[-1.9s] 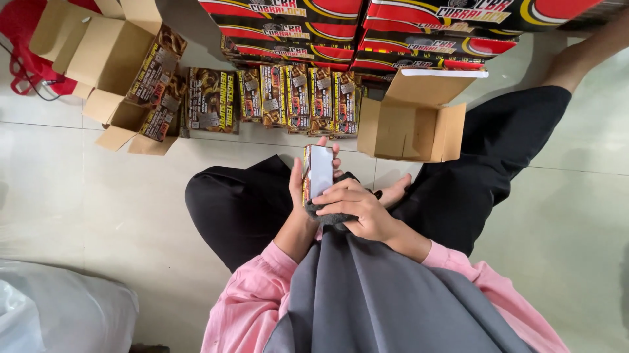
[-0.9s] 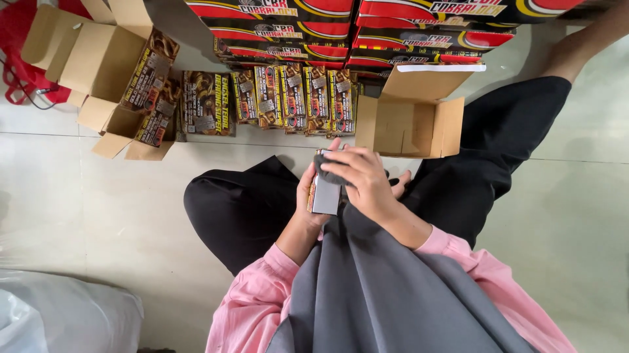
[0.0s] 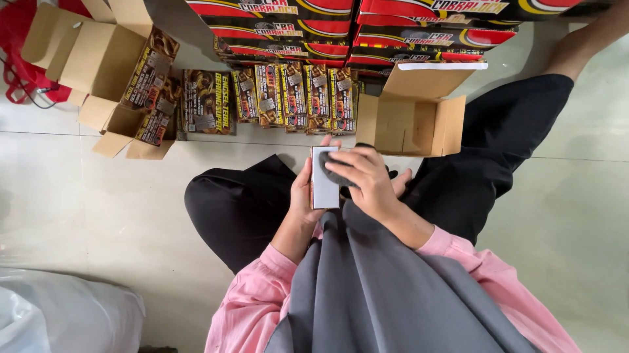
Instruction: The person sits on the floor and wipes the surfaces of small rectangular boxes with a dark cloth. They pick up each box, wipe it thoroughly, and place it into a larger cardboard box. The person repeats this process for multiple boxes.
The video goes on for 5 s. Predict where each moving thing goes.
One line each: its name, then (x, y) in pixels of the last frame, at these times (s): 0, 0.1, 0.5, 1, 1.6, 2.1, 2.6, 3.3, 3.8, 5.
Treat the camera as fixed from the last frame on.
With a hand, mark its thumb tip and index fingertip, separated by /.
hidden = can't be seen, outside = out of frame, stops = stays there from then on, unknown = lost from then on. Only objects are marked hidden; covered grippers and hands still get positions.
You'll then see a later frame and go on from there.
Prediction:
dark grey cloth with green lining: (339, 169) (340, 191) (341, 155) (338, 194) (342, 220) (408, 179) (407, 148) (398, 153) (406, 153) (400, 144)
small printed hinge box: (325, 177) (321, 175) (327, 177) (324, 175) (324, 170) (383, 147) (387, 114) (378, 122) (378, 120) (382, 107)
left hand: (309, 157)/(326, 138) (306, 156)/(322, 137) (312, 158)/(333, 152) (310, 157)/(327, 139) (311, 150)/(324, 136) (382, 140)/(370, 110) (394, 162)/(392, 135) (378, 176)/(383, 149) (376, 184)/(380, 169) (368, 168)/(375, 143)
right hand: (343, 168)/(327, 166) (338, 191)/(323, 191) (347, 151)/(330, 149) (337, 193)/(322, 197) (347, 212)/(330, 217) (386, 162)/(391, 148) (389, 129)/(395, 124) (382, 132)/(390, 119) (391, 136)/(396, 126) (377, 129)/(383, 113)

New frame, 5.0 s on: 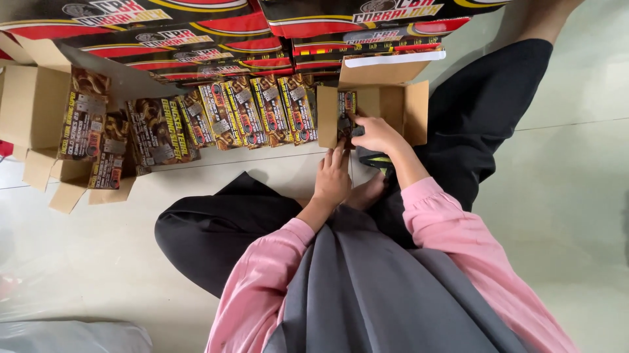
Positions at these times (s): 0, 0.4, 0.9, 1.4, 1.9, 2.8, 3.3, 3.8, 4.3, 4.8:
dark grey cloth with green lining: (371, 152) (372, 154) (373, 156) (372, 159) (378, 178) (342, 169) (303, 173) (303, 177) (307, 189) (310, 168)
small printed hinge box: (347, 114) (345, 123) (344, 126) (343, 126) (344, 117) stops
small printed hinge box: (218, 115) (218, 115) (218, 115) (218, 115) (218, 115) (218, 115) (218, 115) (218, 115) (225, 116) (312, 187)
left hand: (346, 176)/(348, 150) (348, 180)/(346, 153) (349, 179)/(346, 153) (348, 175)/(347, 157) (351, 180)/(351, 156) (311, 164)/(308, 142) (253, 121)/(224, 110) (261, 126)/(224, 104) (255, 123)/(238, 119) (303, 180)/(306, 167)
right hand: (344, 142)/(350, 119) (352, 149)/(354, 131) (352, 149)/(352, 127) (349, 148)/(352, 122) (360, 175)/(349, 152) (344, 139)/(334, 153) (301, 143)/(296, 155) (302, 157)/(301, 166) (302, 162)/(298, 173) (304, 177)/(298, 150)

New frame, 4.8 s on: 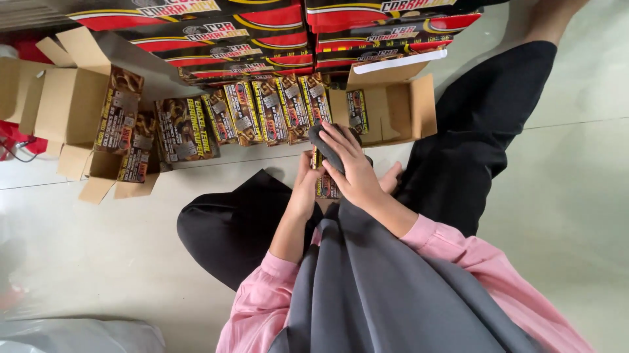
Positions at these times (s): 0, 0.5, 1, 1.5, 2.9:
dark grey cloth with green lining: (329, 150) (329, 159) (331, 179) (334, 176) (334, 185)
left hand: (319, 168)/(322, 156) (309, 165)/(326, 158) (300, 164)/(322, 162) (303, 165)/(322, 165) (297, 165)/(314, 159)
right hand: (323, 159)/(318, 133) (327, 164)/(321, 141) (326, 205)/(314, 185) (328, 205)/(316, 185) (334, 213)/(321, 202)

